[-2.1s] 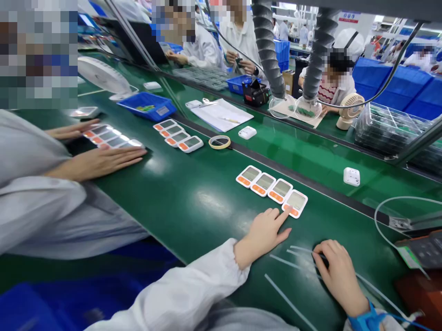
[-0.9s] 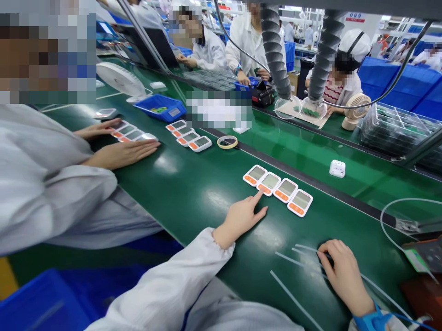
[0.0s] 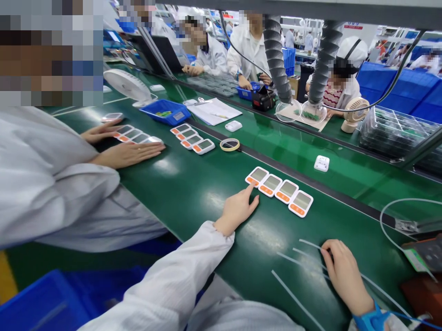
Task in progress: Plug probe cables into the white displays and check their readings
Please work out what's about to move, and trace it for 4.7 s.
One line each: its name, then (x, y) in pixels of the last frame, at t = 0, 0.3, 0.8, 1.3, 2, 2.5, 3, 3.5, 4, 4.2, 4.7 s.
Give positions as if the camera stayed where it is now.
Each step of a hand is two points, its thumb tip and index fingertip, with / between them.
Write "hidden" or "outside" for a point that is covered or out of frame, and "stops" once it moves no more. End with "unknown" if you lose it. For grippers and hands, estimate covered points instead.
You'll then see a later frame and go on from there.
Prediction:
white display with orange buttons: (300, 203) (300, 203) (324, 217) (328, 232) (330, 235) stops
translucent probe cable: (366, 279) (330, 232) (393, 288) (397, 295) (387, 286) (392, 292) (392, 292) (389, 289) (388, 287) (387, 287) (382, 286)
left hand: (256, 197)/(255, 184) (281, 208)/(286, 194) (326, 228)/(330, 209) (333, 226)/(340, 222) (338, 228)/(343, 225) (338, 227)/(343, 224) (341, 230)/(345, 226) stops
right hand: (323, 250)/(322, 254) (345, 249)/(336, 231) (336, 262)/(323, 253) (349, 249)/(341, 238) (343, 252)/(337, 243) (348, 249)/(339, 242) (344, 246)/(342, 245) (342, 246)/(338, 248) stops

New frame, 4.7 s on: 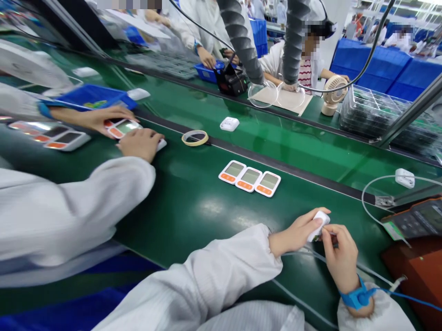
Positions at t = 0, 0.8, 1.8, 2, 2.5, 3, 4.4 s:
white display with orange buttons: (318, 224) (314, 215) (325, 217) (325, 217) (325, 217) (325, 216) (332, 214)
translucent probe cable: (366, 269) (364, 248) stops
left hand: (325, 219)/(330, 214) (323, 221)/(313, 193) (324, 229)/(323, 201) (324, 229)/(323, 200) (323, 228)/(322, 200) (325, 228)/(323, 200) (325, 225)/(318, 197)
right hand: (324, 231)/(322, 234) (320, 236)/(329, 213) (331, 228)/(335, 210) (331, 227)/(335, 211) (331, 227)/(333, 211) (331, 227)/(334, 211) (343, 222)/(352, 208)

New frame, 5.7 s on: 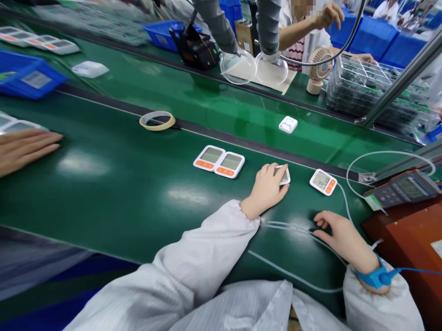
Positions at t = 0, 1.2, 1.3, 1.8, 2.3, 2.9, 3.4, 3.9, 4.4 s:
white display with orange buttons: (282, 175) (301, 205) (300, 206) (305, 214) stops
translucent probe cable: (297, 226) (310, 209) (311, 229) (311, 231) (317, 239) stops
left hand: (287, 184)/(286, 166) (303, 194)/(314, 186) (305, 196)/(314, 188) (315, 216)/(325, 200) (310, 201)/(317, 196) stops
right hand: (314, 234)/(312, 225) (321, 216)/(309, 205) (317, 215)/(312, 209) (317, 217)/(315, 215) (314, 214)/(313, 213) (313, 215)/(312, 218) stops

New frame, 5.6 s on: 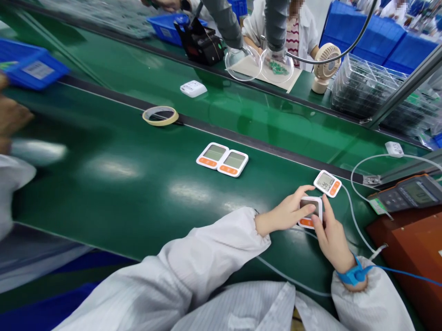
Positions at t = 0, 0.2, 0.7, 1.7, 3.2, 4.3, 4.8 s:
white display with orange buttons: (311, 211) (318, 207) (316, 207) (316, 207) (316, 207) (322, 205) (327, 208)
left hand: (316, 207)/(315, 189) (317, 222)/(318, 185) (318, 222)/(320, 194) (318, 221)/(320, 194) (317, 221)/(320, 194) (308, 196)/(308, 189) (302, 197)/(305, 193)
right hand: (315, 215)/(322, 196) (326, 212)/(330, 194) (321, 213)/(325, 196) (320, 212)/(325, 196) (320, 212)/(324, 196) (327, 208)/(328, 197) (329, 209)/(333, 195)

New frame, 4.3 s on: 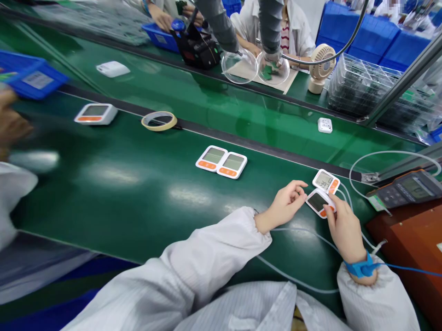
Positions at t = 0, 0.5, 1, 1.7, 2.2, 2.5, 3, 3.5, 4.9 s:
white display with orange buttons: (232, 165) (232, 165) (242, 163) (303, 208) (302, 212) (303, 214) stops
translucent probe cable: (311, 233) (311, 233) (311, 233) (311, 212) (311, 214) (310, 217) (309, 220) (345, 224) (344, 224)
left hand: (307, 195)/(306, 188) (301, 196)/(304, 192) (257, 171)/(247, 154) (306, 206)/(311, 195) (306, 209)/(312, 200) (306, 209)/(314, 201) (307, 210)/(315, 201) (306, 211)/(316, 202) (309, 222)/(318, 207)
right hand: (326, 206)/(327, 195) (328, 207)/(332, 192) (287, 243)/(279, 238) (316, 218)/(311, 213) (316, 219)/(311, 217) (313, 221)/(310, 220) (313, 222)/(309, 222) (313, 221)/(310, 223) (312, 223)/(311, 229)

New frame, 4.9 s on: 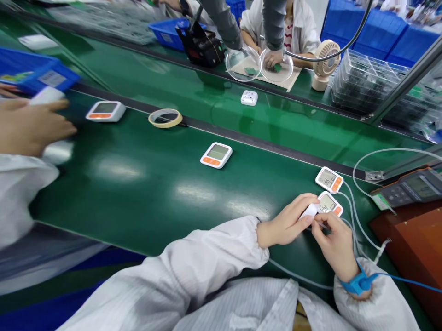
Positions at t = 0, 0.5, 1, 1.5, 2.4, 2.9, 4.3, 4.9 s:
white display with orange buttons: (309, 212) (303, 211) (320, 207) (316, 209) (316, 208) (316, 208) (314, 207) (291, 202)
left hand: (312, 219)/(321, 205) (313, 208)/(304, 187) (319, 223)/(323, 205) (320, 225)/(322, 202) (322, 223)/(320, 204) (322, 222)/(321, 203) (318, 222)/(319, 201) (260, 151)/(263, 150)
right hand: (316, 221)/(314, 226) (310, 226)/(315, 200) (328, 213)/(332, 195) (321, 217)/(327, 194) (320, 215)/(325, 195) (320, 215)/(327, 194) (320, 214)/(324, 194) (297, 210)/(298, 195)

